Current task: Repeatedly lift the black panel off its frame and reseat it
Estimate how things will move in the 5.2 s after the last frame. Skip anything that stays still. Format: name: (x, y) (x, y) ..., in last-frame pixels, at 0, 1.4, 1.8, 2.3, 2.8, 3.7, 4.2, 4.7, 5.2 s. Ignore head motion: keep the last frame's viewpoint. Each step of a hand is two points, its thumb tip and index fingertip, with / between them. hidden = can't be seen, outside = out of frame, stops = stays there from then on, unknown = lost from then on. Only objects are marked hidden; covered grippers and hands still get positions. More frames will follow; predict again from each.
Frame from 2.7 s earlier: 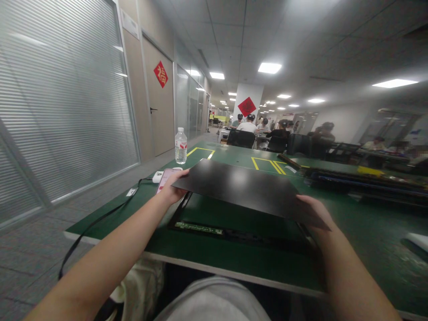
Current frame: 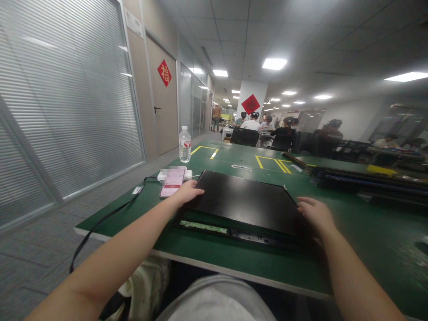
left hand: (206, 193)/(202, 188) (204, 192)/(201, 187) (204, 193)/(202, 187) (202, 186)/(201, 187) (199, 187)/(202, 186) (198, 187)/(202, 186) (199, 187)/(202, 185) (201, 184)/(202, 180) (200, 188)/(203, 185)

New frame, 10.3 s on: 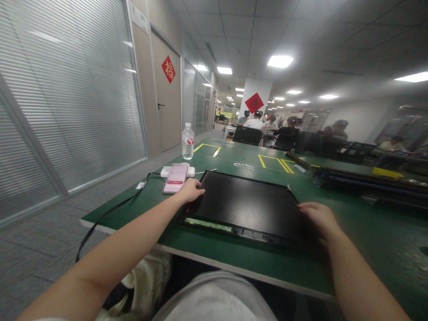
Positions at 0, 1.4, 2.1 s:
left hand: (204, 191)/(203, 192) (209, 204)/(213, 190) (204, 221)/(218, 199)
right hand: (303, 211)/(299, 208) (302, 209)/(297, 209) (297, 210)/(290, 205)

